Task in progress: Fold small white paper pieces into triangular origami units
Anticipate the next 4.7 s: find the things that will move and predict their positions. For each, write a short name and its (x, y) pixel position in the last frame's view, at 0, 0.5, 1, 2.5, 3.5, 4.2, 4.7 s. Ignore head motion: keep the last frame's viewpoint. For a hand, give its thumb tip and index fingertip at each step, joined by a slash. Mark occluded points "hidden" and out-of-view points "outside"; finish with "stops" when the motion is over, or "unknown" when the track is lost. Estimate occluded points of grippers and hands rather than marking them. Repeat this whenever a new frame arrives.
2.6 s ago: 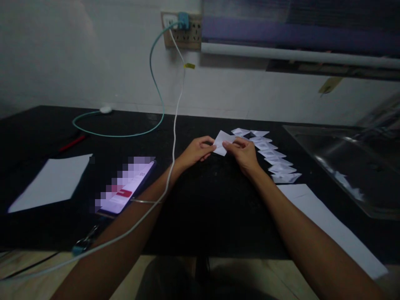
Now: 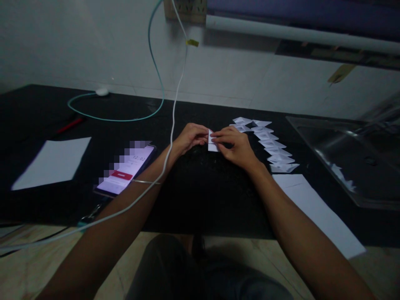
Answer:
small folded white paper: (212, 141) (212, 143) (216, 144) (217, 138) (215, 131) (219, 142) (221, 141)
left hand: (208, 134)/(211, 137) (214, 131)/(211, 137) (215, 130)/(211, 137) (220, 134)/(212, 144) (219, 132)/(211, 145) (218, 127)/(213, 133) (226, 142)/(213, 154)
right hand: (218, 145)/(208, 144) (217, 146)/(208, 146) (219, 135)/(219, 135) (218, 135)/(220, 140) (214, 135)/(214, 130) (219, 139)/(218, 136) (220, 131)/(225, 125)

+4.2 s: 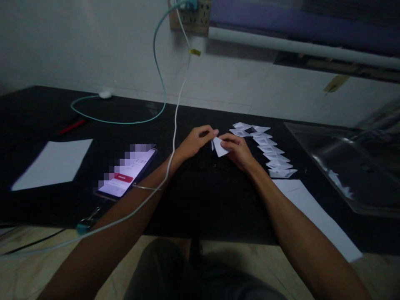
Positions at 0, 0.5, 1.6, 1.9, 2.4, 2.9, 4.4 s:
small folded white paper: (219, 147) (221, 145) (214, 133) (215, 135) (216, 135) (212, 132) (215, 135)
left hand: (219, 132)/(213, 138) (226, 146)/(213, 158) (216, 140)/(209, 149) (218, 141)/(208, 151) (219, 142)/(209, 152) (217, 138)/(212, 148) (217, 128)/(212, 141)
right hand: (219, 143)/(218, 140) (220, 136)/(225, 129) (218, 138)/(215, 132) (223, 139)/(221, 138) (223, 141)/(222, 142) (219, 141)/(218, 128) (216, 138)/(217, 143)

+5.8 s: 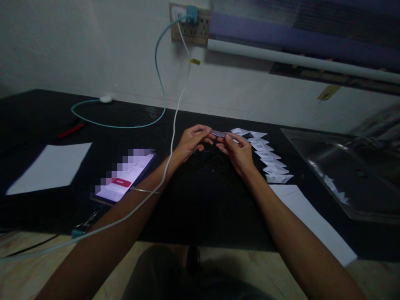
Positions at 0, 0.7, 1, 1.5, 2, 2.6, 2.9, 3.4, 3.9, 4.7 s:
small folded white paper: (217, 133) (218, 135) (219, 136) (218, 136) (218, 135) (217, 135) (215, 136) (215, 136) (212, 136) (210, 138)
left hand: (211, 129)/(212, 131) (211, 132)/(212, 134) (215, 135)/(215, 133) (214, 135)/(215, 138) (210, 131)/(213, 136) (219, 139)/(215, 144) (220, 139)/(209, 153) (209, 126)/(209, 149) (211, 128)/(209, 135) (210, 128)/(206, 135)
right hand: (225, 135)/(225, 134) (224, 136)/(225, 139) (226, 136)/(226, 138) (225, 136)/(225, 139) (224, 137)/(227, 138) (223, 136)/(229, 139) (220, 138)/(225, 140) (221, 137)/(225, 140) (217, 141)/(221, 143) (212, 149)/(213, 144)

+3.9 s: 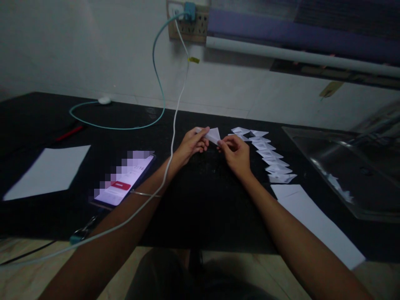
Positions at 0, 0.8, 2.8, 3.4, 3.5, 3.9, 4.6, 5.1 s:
left hand: (211, 128)/(209, 135) (211, 128)/(206, 135) (208, 138)/(206, 141) (210, 140)/(209, 139) (210, 142)/(210, 139) (212, 141)/(208, 136) (211, 139)/(207, 135) (211, 143)/(209, 135)
right hand: (218, 141)/(222, 143) (213, 150)/(214, 144) (212, 148)/(213, 146) (216, 143)/(219, 146) (217, 144)/(219, 147) (220, 141)/(219, 143) (215, 146)/(216, 147) (217, 146)/(216, 147)

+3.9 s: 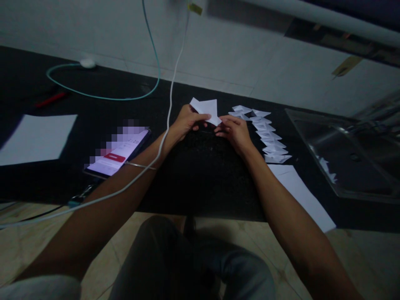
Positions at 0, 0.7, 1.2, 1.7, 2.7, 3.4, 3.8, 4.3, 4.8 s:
small folded white paper: (208, 110) (207, 107) (209, 110) (207, 112) (213, 111) (207, 106) (211, 106) (214, 107) (217, 107)
left hand: (211, 117)/(208, 112) (210, 115)/(206, 110) (210, 119)/(208, 110) (211, 122)/(207, 113) (217, 128)/(215, 122) (218, 120)/(213, 115) (217, 115)/(212, 120) stops
right hand: (220, 117)/(218, 120) (214, 123)/(215, 124) (217, 122)/(215, 124) (216, 126)/(216, 124) (218, 122)/(226, 120) (221, 116)/(218, 121) (219, 117)/(221, 120) (216, 117)/(218, 121) (213, 118)/(214, 126)

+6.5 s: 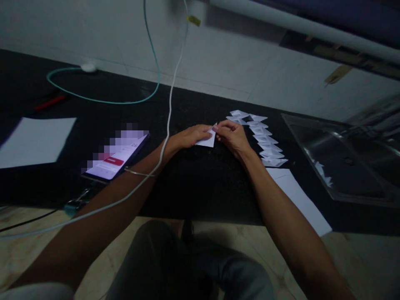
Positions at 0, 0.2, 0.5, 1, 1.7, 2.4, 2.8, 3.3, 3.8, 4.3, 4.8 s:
small folded white paper: (209, 138) (209, 136) (209, 137) (209, 140) (209, 137) (210, 135) (215, 132) (215, 135) (213, 131) (215, 129) (217, 127)
right hand: (212, 126)/(217, 129) (215, 124)/(216, 127) (215, 126)/(216, 127) (215, 131)/(217, 128) (220, 121)/(221, 121) (212, 126)/(213, 124) (217, 122)/(217, 123) (216, 122)/(216, 126) (209, 129)/(215, 118) (219, 123)/(219, 124) (216, 127)/(215, 122)

